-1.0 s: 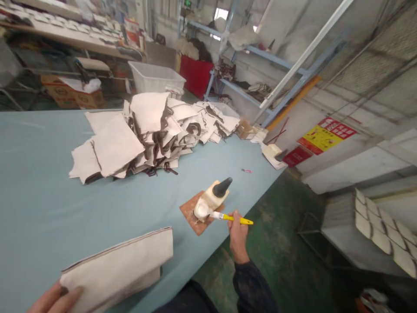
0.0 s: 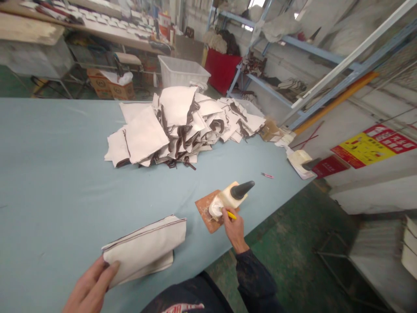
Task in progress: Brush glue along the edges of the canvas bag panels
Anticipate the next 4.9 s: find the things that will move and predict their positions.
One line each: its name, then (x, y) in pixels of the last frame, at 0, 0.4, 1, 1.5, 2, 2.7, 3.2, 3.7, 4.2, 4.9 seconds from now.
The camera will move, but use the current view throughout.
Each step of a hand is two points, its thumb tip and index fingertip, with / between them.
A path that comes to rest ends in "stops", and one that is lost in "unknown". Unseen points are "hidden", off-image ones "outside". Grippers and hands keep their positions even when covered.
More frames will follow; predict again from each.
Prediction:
yellow-handled glue brush: (230, 215) (227, 227) (233, 225) (237, 233) (232, 232) (140, 276) (129, 274) (128, 294) (129, 281) (116, 308)
cream canvas bag with brown trim: (143, 250) (147, 247) (147, 247) (146, 251) (146, 256) (121, 286) (124, 301) (127, 310) outside (115, 305)
left hand: (117, 256)/(124, 253) (122, 256)/(126, 252) (125, 252)/(129, 252) (120, 257)/(126, 251) (121, 272)/(128, 259) outside/(109, 269) outside/(109, 272) outside/(113, 282) outside/(111, 283) outside/(98, 290)
right hand: (224, 209)/(221, 212) (223, 225)/(220, 221) (235, 221)/(230, 220) (240, 229)/(236, 229) (229, 232)/(228, 229) (137, 268)/(138, 273) (123, 272)/(126, 274) (117, 287)/(124, 288) (122, 281)/(122, 285) outside

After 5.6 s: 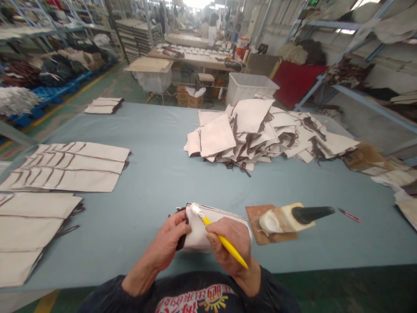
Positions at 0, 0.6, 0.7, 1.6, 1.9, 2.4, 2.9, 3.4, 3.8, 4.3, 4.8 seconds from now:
yellow-handled glue brush: (216, 232) (253, 227) (251, 228) (236, 220) (234, 217) (223, 221) (246, 213) (206, 198) (223, 193) (244, 201) (232, 203)
cream canvas bag with brown trim: (210, 229) (203, 219) (198, 216) (192, 216) (192, 215) (193, 215) (197, 221) (197, 231) (207, 218) (208, 224) (208, 230)
left hand: (195, 230)/(203, 217) (189, 234)/(194, 246) (190, 235)/(197, 243) (188, 236)/(195, 243) (189, 237)/(197, 242) (190, 239)/(199, 245) (191, 244)/(197, 257) (195, 257)/(203, 267) (192, 240)/(204, 224) (197, 219)/(199, 215) (196, 228)/(204, 222)
right hand: (210, 234)/(204, 235) (256, 219)/(244, 226) (251, 216)/(241, 226) (232, 217)/(226, 228) (232, 209)/(228, 225) (228, 205)/(225, 222) (245, 204)/(238, 208) (204, 202)/(197, 197) (220, 198)/(214, 191) (240, 197)/(231, 200) (228, 199)/(218, 204)

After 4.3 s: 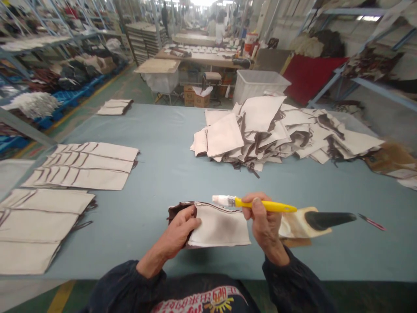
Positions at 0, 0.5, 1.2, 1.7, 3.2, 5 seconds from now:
yellow-handled glue brush: (253, 204) (240, 206) (237, 217) (221, 220) (235, 218) (259, 204)
cream canvas bag with brown trim: (215, 226) (215, 233) (213, 234) (208, 235) (199, 207) (214, 222)
left hand: (203, 221)/(206, 217) (203, 230)/(210, 224) (198, 231)/(204, 224) (197, 229)/(198, 229) (196, 232)/(199, 243) (210, 213)/(204, 222)
right hand: (249, 200)/(239, 203) (236, 202)/(225, 207) (231, 213)/(223, 219) (217, 216)/(210, 220) (234, 204)/(229, 220) (256, 199)/(244, 202)

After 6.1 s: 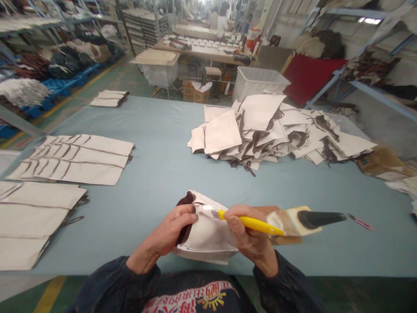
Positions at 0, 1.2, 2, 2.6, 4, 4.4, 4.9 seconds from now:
yellow-handled glue brush: hidden (231, 224) (229, 220) (234, 211) (234, 191) (238, 196) (246, 204)
cream canvas bag with brown trim: (208, 229) (196, 201) (198, 203) (200, 205) (212, 215) stops
left hand: (201, 217)/(201, 222) (194, 220)/(196, 229) (191, 223)/(196, 233) (191, 227)/(197, 236) (196, 234)/(197, 231) (202, 213)/(199, 221) (205, 205)/(209, 209)

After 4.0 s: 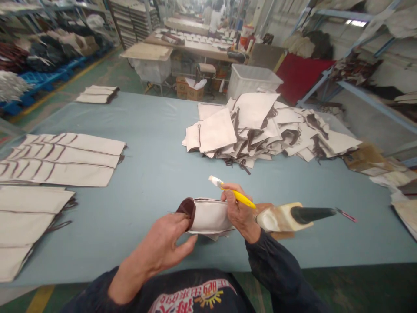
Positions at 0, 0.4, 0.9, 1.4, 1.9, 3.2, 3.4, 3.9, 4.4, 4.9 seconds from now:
yellow-handled glue brush: (231, 191) (235, 197) (244, 205) (224, 207) (220, 204) (227, 210) (257, 213) (234, 227) (226, 229) (230, 233)
cream canvas bag with brown trim: (208, 217) (212, 218) (211, 216) (199, 222) (199, 219) (208, 216) (201, 208) (195, 207) stops
left hand: (193, 236)/(193, 232) (199, 215)/(196, 223) (202, 207)/(205, 210) (195, 210)/(201, 211) (195, 210)/(201, 208) (192, 219)/(198, 225) (191, 223)/(195, 235) (190, 225)/(195, 237) (191, 224)/(201, 230) (191, 224)/(196, 234)
right hand: (228, 191)/(222, 188) (231, 196)/(224, 192) (238, 199)/(229, 205) (218, 201)/(212, 205) (213, 201)/(207, 204) (232, 200)/(223, 210) (253, 203)/(242, 211) (226, 220)/(219, 227) (218, 220)/(214, 231) (219, 223)/(213, 232)

